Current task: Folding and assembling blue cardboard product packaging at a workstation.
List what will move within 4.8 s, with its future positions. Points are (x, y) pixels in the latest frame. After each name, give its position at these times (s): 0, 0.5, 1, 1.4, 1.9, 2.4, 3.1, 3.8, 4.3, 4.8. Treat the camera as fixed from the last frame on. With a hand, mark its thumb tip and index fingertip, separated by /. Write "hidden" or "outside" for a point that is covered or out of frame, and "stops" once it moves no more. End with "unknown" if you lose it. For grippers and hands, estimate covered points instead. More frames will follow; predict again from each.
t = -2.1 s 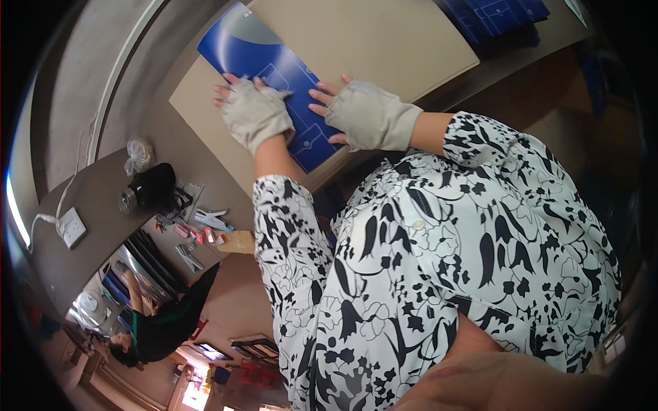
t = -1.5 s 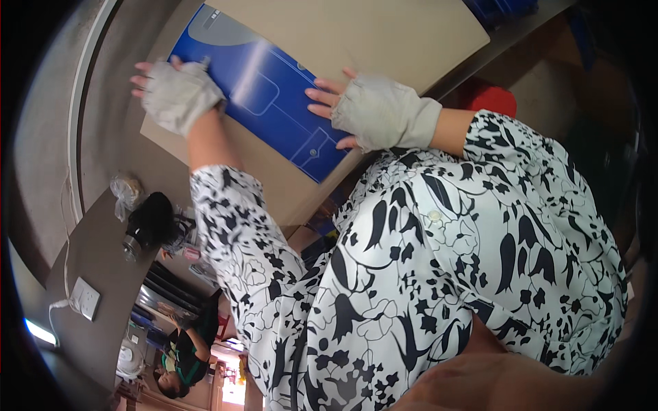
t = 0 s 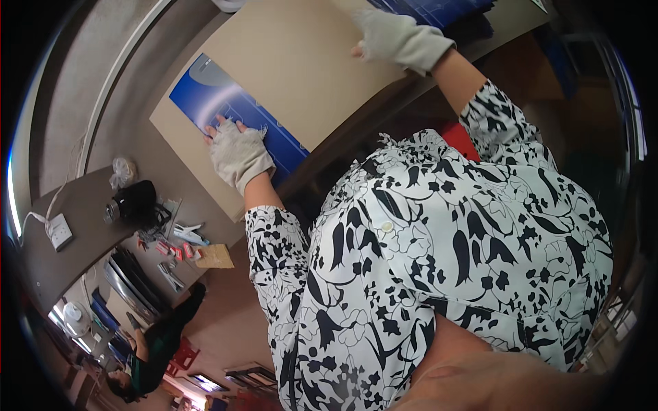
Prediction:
blue jacket-print cardboard sleeve: (269, 100) (256, 97) (262, 101) (262, 95) (395, 99) (375, 98) (313, 75) outside outside (475, 22)
blue jacket-print cardboard sleeve: hidden (351, 49) (351, 49) (351, 49) (351, 49) (351, 49) (351, 49) (351, 49) (351, 49) (284, 83)
right hand: (355, 52)/(354, 26) (292, 128)/(271, 94) (300, 132)/(281, 99) (313, 128)/(295, 95) (266, 21)/outside (294, 76)/(272, 40) (344, 130)/(357, 132) (489, 0)/(485, 9) outside/(495, 10) (297, 95)/(291, 65)

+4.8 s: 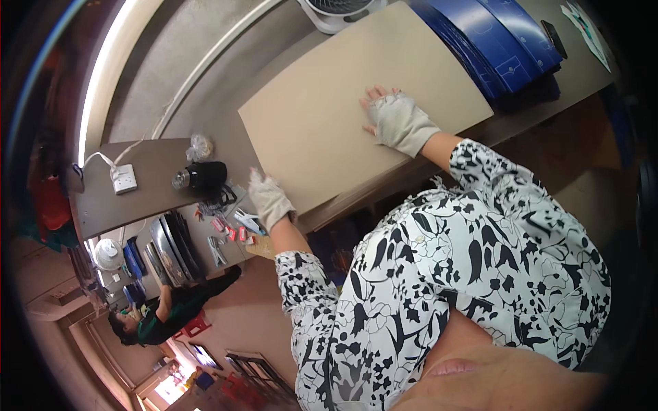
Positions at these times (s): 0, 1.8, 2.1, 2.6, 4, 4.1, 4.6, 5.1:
blue jacket-print cardboard sleeve: (355, 113) (368, 113) (367, 115) (368, 123) (358, 116) (355, 116) (354, 115) (341, 122)
left hand: (264, 174)/(256, 170) (345, 146)/(313, 128) (344, 149)/(314, 131) (301, 100)/(273, 95) (303, 132)/(277, 125) (306, 138)/(282, 133) (315, 130)/(294, 122) (317, 129)/(300, 120)
right hand: (365, 126)/(361, 99) (352, 127)/(361, 135) (360, 135)/(366, 122) (371, 188)/(357, 153) (381, 126)/(386, 102) (430, 85)/(443, 75) (445, 78)/(446, 77) (356, 136)/(348, 86)

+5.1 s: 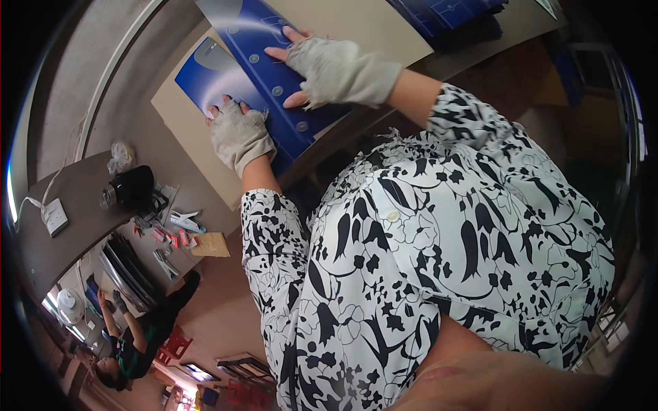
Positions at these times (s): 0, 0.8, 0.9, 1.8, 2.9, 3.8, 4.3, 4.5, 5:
blue jacket-print cardboard sleeve: (269, 87) (268, 86) (268, 86) (274, 76) (265, 82) (287, 90) (311, 95) (302, 93) (283, 100)
left hand: (242, 103)/(222, 96) (298, 161)/(280, 125) (299, 158)/(289, 128) (300, 167)/(302, 138) (274, 75)/(257, 57) (282, 80)/(259, 59) (310, 85)/(283, 59) (288, 75)/(262, 53) (274, 84)/(252, 66)

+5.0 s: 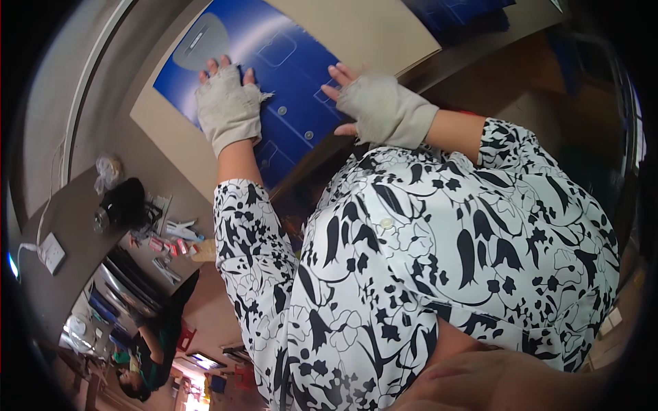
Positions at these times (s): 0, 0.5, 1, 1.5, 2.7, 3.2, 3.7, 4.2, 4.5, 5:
blue jacket-print cardboard sleeve: (257, 87) (302, 89) (272, 73) (237, 69) (235, 69) (237, 69) (272, 64) (284, 61) (252, 64) (262, 57)
left hand: (247, 73)/(223, 58) (203, 44)/(161, 40) (298, 141)/(250, 107) (276, 141)/(254, 117) (283, 137)/(277, 121) (295, 137)/(289, 120) (335, 150)/(330, 133) (342, 149)/(339, 130) (311, 138)/(307, 122) (238, 105)/(217, 86)
right hand: (337, 129)/(325, 84) outside (328, 89)/(295, 51) (308, 102)/(277, 73) (300, 111)/(270, 75) (309, 123)/(276, 90) (252, 26)/(227, 4) (261, 16)/outside (329, 115)/(305, 79) (290, 109)/(271, 72)

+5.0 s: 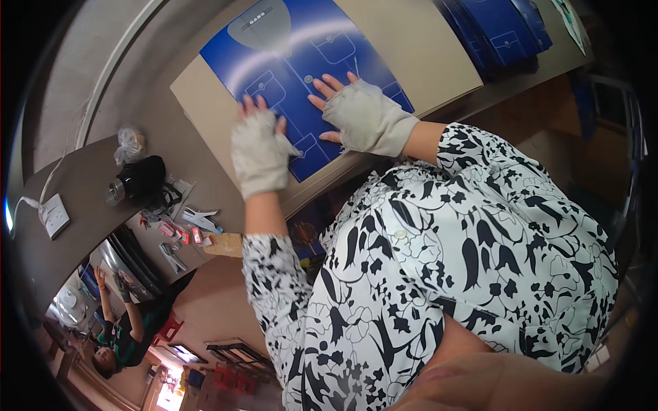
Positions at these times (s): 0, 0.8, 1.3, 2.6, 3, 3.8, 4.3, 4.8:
blue jacket-print cardboard sleeve: (308, 80) (305, 86) (283, 81) (297, 82) (281, 86) (293, 81) (277, 71) (272, 81)
left hand: (278, 120)/(262, 98) (299, 154)/(269, 132) (300, 154)/(245, 137) (243, 179)/(247, 175) (236, 182)/(236, 175) (305, 171)/(304, 152) (303, 153)/(302, 131) (311, 160)/(310, 145)
right hand: (326, 134)/(314, 96) (372, 108)/(377, 74) (357, 117)/(356, 75) (361, 78)/(365, 74) (365, 72)/(367, 71) (368, 86)/(362, 73) (349, 107)/(321, 77) (345, 121)/(321, 89)

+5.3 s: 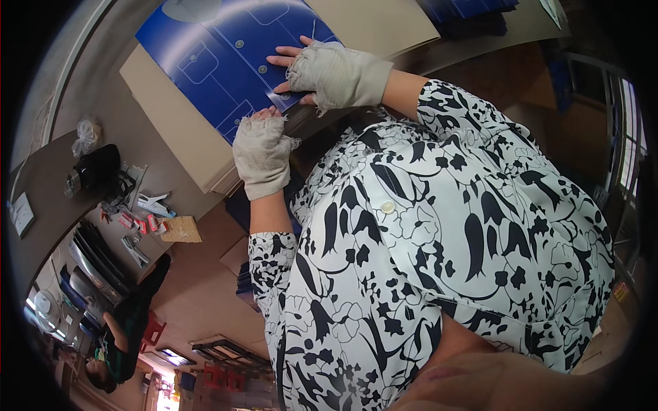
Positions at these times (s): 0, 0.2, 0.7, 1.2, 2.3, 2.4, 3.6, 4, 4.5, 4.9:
blue jacket-print cardboard sleeve: (241, 46) (240, 49) (241, 48) (240, 49) (252, 59) (252, 58) (257, 62) (257, 57) (278, 61) (307, 67)
left hand: (278, 130)/(279, 115) (281, 133)/(281, 117) (278, 129)/(281, 110) (275, 129)/(275, 113) (215, 106)/(199, 76) (211, 101)/(195, 71) (261, 57)/(233, 38) (262, 56)/(238, 35) (283, 65)/(262, 38) (322, 72)/(294, 38)
right hand: (305, 99)/(280, 90) (306, 105)/(281, 93) (300, 101)/(281, 80) (288, 116)/(263, 96) (301, 126)/(276, 110) (302, 127)/(277, 110) (296, 136)/(272, 115) (294, 137)/(271, 106) (286, 48)/(281, 11) outside

